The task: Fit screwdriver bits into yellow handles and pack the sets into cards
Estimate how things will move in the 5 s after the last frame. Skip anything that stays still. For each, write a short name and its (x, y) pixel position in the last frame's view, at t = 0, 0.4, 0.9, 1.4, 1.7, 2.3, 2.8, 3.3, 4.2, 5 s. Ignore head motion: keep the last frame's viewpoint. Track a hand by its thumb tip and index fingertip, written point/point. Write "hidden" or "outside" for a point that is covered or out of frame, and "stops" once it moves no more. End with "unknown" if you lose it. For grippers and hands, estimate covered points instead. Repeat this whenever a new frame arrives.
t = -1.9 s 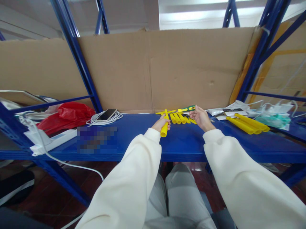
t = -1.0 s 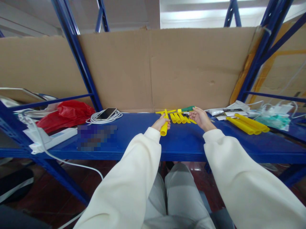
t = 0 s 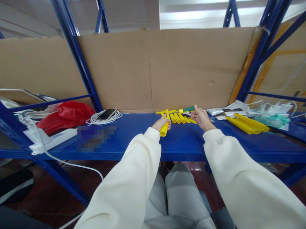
green and yellow screwdriver: (184, 111) (183, 111) (184, 110) (183, 110) (183, 111) (182, 110) (184, 111) (183, 110) (186, 113) (180, 121)
left hand: (170, 122)/(166, 114) (171, 121)/(167, 114) (172, 121)/(168, 114) (170, 122)/(167, 114) (170, 122)/(167, 114) (170, 121)/(166, 114) (170, 122)/(167, 114) (169, 122)/(166, 114) (168, 118)/(161, 109) (171, 122)/(167, 115)
right hand: (193, 103)/(195, 110) (193, 103)/(194, 109) (194, 101)/(195, 109) (192, 103)/(194, 109) (192, 104)/(194, 110) (191, 104)/(193, 109) (193, 105)/(193, 109) (190, 104)/(193, 109) (194, 106)/(194, 110) (183, 119)/(184, 120)

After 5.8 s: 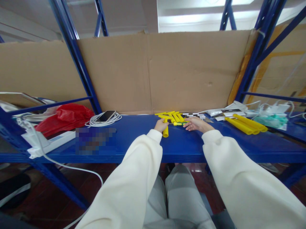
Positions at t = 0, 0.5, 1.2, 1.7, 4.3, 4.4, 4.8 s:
yellow T-shaped handle: (165, 128) (165, 131) (167, 132) (167, 132) (162, 127) (161, 126) (156, 122)
left hand: (169, 123)/(166, 118) (166, 121)/(166, 119) (166, 121)/(167, 119) (166, 122)/(168, 119) (162, 117)/(163, 115) (159, 115)/(160, 113) (152, 117)/(153, 114)

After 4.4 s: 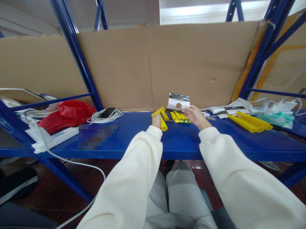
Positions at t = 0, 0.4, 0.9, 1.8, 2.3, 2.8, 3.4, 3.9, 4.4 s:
yellow T-shaped handle: (162, 123) (158, 119) (154, 116) (175, 117) (181, 124) stops
black and white packaging card: (178, 102) (180, 105) (175, 109) (172, 112) (172, 111) (173, 110) (169, 112) (167, 115) (167, 114)
left hand: (160, 111)/(162, 110) (153, 114)/(154, 111) (147, 114)/(148, 113) (163, 112)/(164, 113) (163, 108)/(166, 111) (163, 108)/(166, 111) (168, 111)/(167, 111) (163, 115)/(158, 108) (162, 117)/(156, 108)
right hand: (183, 107)/(188, 107) (184, 106)/(188, 107) (180, 108)/(185, 110) (176, 112)/(182, 113) (177, 113)/(182, 113) (178, 111)/(183, 111) (177, 113)/(180, 111) (173, 122)/(175, 113) (173, 122)/(169, 118)

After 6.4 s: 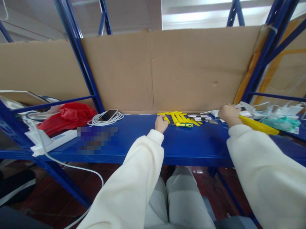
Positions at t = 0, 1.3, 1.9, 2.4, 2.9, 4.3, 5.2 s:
yellow T-shaped handle: (166, 118) (161, 121) (156, 124) (155, 127) (156, 124) (166, 127) (166, 125)
silver metal blade: hidden hidden hidden hidden hidden (211, 116) (178, 113)
left hand: (166, 122)/(167, 117) (161, 124)/(163, 124) (159, 124)/(160, 123) (161, 125)/(160, 122) (160, 123)/(160, 119) (171, 126)/(173, 124) (171, 126)/(173, 118)
right hand: (221, 110)/(221, 109) (204, 118)/(200, 117) (212, 122)/(211, 120) (213, 124)/(213, 122) (210, 120)/(213, 119) (211, 118)/(211, 118) (185, 112)/(185, 114)

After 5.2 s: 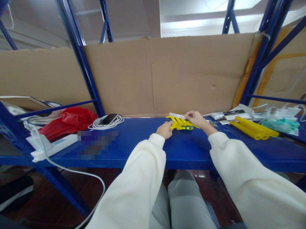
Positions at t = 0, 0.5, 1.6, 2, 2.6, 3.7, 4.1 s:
silver metal blade: (177, 116) (175, 119) (179, 121) (180, 122) (185, 125) (182, 124) (181, 123)
left hand: (171, 129)/(173, 121) (171, 128)/(174, 121) (171, 127)/(177, 122) (170, 128)/(177, 124) (172, 129)/(183, 125) (171, 128)/(181, 122) (172, 127)/(179, 121)
right hand: (185, 115)/(185, 117) (179, 124)/(182, 125) (178, 124)/(183, 126) (178, 125)/(183, 127) (180, 119)/(184, 122) (190, 114)/(190, 117) (203, 121)/(200, 117)

